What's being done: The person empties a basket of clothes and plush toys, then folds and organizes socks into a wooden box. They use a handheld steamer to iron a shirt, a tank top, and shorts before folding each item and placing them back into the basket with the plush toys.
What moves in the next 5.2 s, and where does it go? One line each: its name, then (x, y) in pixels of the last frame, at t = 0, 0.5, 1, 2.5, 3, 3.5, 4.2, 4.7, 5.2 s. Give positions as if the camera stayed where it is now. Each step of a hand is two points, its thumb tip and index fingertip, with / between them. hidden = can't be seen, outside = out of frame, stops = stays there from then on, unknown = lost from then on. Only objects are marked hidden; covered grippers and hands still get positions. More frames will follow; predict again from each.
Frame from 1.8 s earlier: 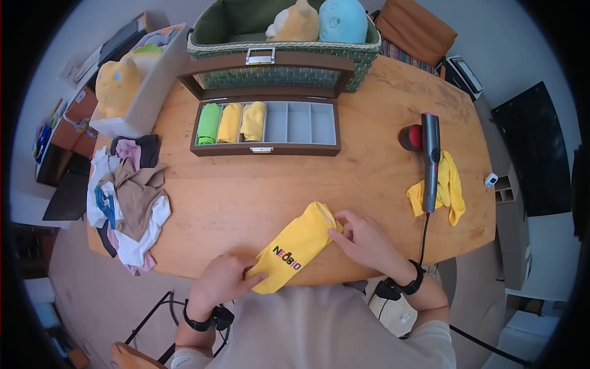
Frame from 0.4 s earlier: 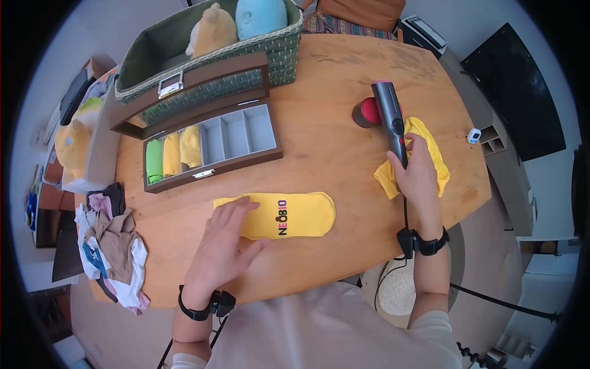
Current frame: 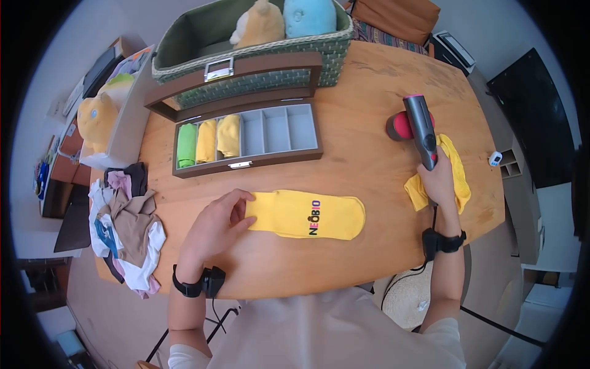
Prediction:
yellow sock with NEOBIO lettering: (302, 215) (278, 213) (278, 213) (277, 211) (294, 212) (297, 212) (306, 214) (371, 204) (284, 196)
gray and red handheld steamer: (419, 129) (323, 209) (269, 211) (312, 211) (346, 215) (374, 218) (438, 204) (456, 222) (354, 218)
left hand: (250, 221)/(247, 202) (240, 217)/(237, 216) (231, 213)/(228, 214) (245, 223)/(250, 210) (246, 221)/(251, 209) (245, 221)/(250, 209) (245, 216)/(256, 204) (359, 205)/(368, 193) (231, 210)/(225, 214)
right hand: (421, 165)/(428, 153) (364, 239)/(358, 216) (319, 235)/(310, 211) (357, 236)/(349, 216) (385, 240)/(378, 219) (406, 244)/(402, 226) (423, 244)/(430, 228) (428, 250)/(438, 244) (390, 246)/(386, 224)

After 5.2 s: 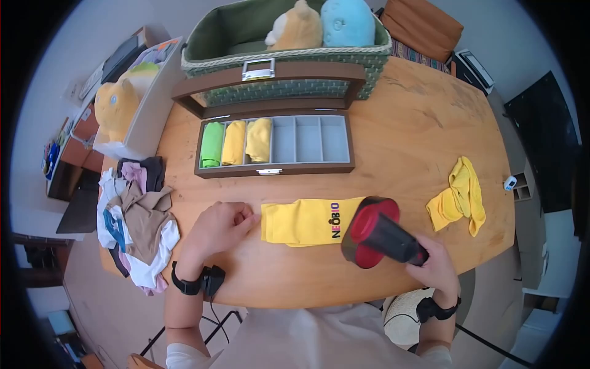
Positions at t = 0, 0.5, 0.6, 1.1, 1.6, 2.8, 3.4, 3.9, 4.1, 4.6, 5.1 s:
yellow sock with NEOBIO lettering: (317, 222) (317, 222) (317, 222) (317, 222) (276, 222) (321, 222) stops
gray and red handheld steamer: (383, 236) (301, 224) (296, 225) (304, 225) (324, 225) (393, 220) (411, 226) (447, 152) (443, 149) (443, 156) (438, 144)
left hand: (255, 217)/(247, 220) (244, 225)/(243, 224) (242, 226)/(242, 222) (249, 231)/(256, 222) (252, 234)/(264, 221) (256, 226)/(264, 223) stops
right hand: (411, 265)/(408, 243) (340, 246)/(326, 218) (336, 247)/(323, 221) (343, 244)/(330, 217) (366, 246)/(352, 220) (420, 248)/(415, 228) (430, 253)/(432, 227) (447, 188)/(454, 175) (441, 180)/(448, 171) (437, 180)/(440, 169) (435, 154)/(429, 161)

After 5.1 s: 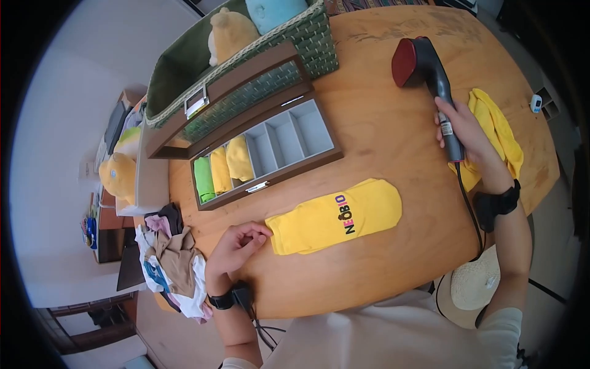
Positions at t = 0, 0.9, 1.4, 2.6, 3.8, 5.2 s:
left hand: (265, 239)/(270, 237) (272, 238)/(270, 229) (269, 238)/(259, 247) (266, 238)/(265, 227) (262, 236)/(258, 233) (264, 235)/(260, 231)
right hand: (436, 98)/(434, 108) (383, 196)/(397, 190) (375, 194)/(383, 183) (368, 197)/(370, 180) (366, 193)/(366, 179) (367, 197)/(368, 185)

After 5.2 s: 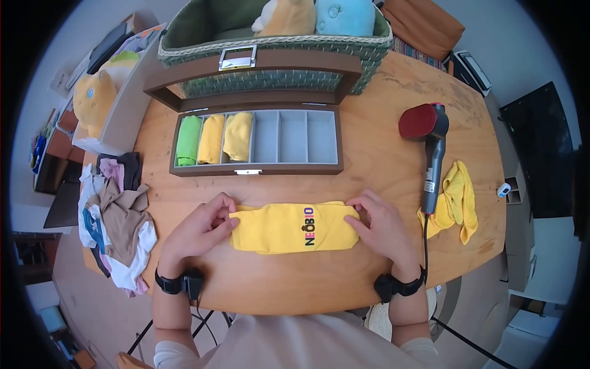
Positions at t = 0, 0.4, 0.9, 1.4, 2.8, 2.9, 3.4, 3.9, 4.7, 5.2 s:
yellow sock with NEOBIO lettering: (295, 228) (295, 228) (299, 223) (302, 229) (289, 256) (289, 255) (288, 253) (287, 252) (288, 258) (289, 257)
left hand: (236, 224)/(232, 218) (238, 221)/(237, 214) (236, 219)/(234, 218) (247, 233)/(245, 228) (271, 225)/(272, 218) (268, 223)/(271, 219) (262, 227)/(271, 226) (278, 229)/(275, 209) (273, 236)/(276, 223) (277, 234)/(274, 221)
right hand: (349, 218)/(353, 208) (351, 218)/(354, 206) (354, 211)/(356, 205) (349, 208)/(350, 192) (317, 223)/(311, 215) (316, 226)/(308, 219) (313, 225)/(308, 220) (314, 222)/(310, 216) (311, 230)/(305, 220) (312, 231)/(309, 227)

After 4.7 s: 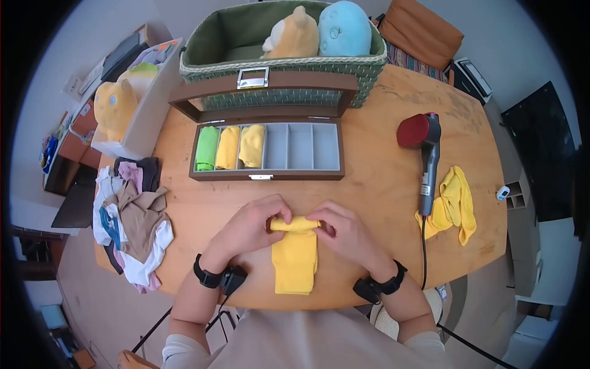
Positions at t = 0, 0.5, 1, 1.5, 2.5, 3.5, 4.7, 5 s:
yellow sock with NEOBIO lettering: (295, 253) (297, 252) (302, 245) (303, 249) (305, 244) (306, 259) (301, 252) (271, 191)
left hand: (282, 234)/(285, 221) (286, 232)/(284, 220) (289, 237)/(291, 226) (285, 242)/(287, 227) (294, 248)/(293, 234) (299, 267)/(288, 250) (302, 269)/(294, 243) (282, 198)/(268, 170)
right hand: (316, 229)/(311, 219) (317, 230)/(314, 226) (312, 236)/(312, 223) (322, 235)/(312, 225) (314, 246)/(312, 229) (315, 274)/(315, 245) (307, 260)/(305, 241) (319, 228)/(322, 204)

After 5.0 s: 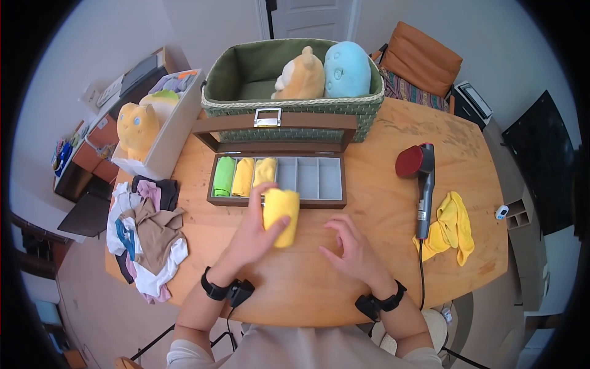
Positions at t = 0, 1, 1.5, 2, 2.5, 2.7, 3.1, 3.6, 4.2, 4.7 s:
yellow sock with NEOBIO lettering: (281, 217) (290, 174) (293, 174) (293, 175) (291, 176) (293, 174) (290, 176) stops
left hand: (290, 223)/(279, 198) (296, 174)/(281, 152) (292, 171)/(280, 155) (285, 171)/(289, 153) (277, 179)/(290, 163) (293, 181)/(297, 163) (290, 176)/(294, 161) (291, 178)/(292, 167) (296, 178)/(294, 172) (340, 260)/(317, 267)
right hand: (322, 250)/(326, 229) (320, 255)/(322, 238) (320, 256)/(321, 241) (320, 261)/(320, 244) (320, 260)/(318, 245) (320, 260)/(320, 245) (319, 259)/(320, 245) (319, 259)/(319, 245) (320, 255)/(323, 246) (326, 254)/(329, 251)

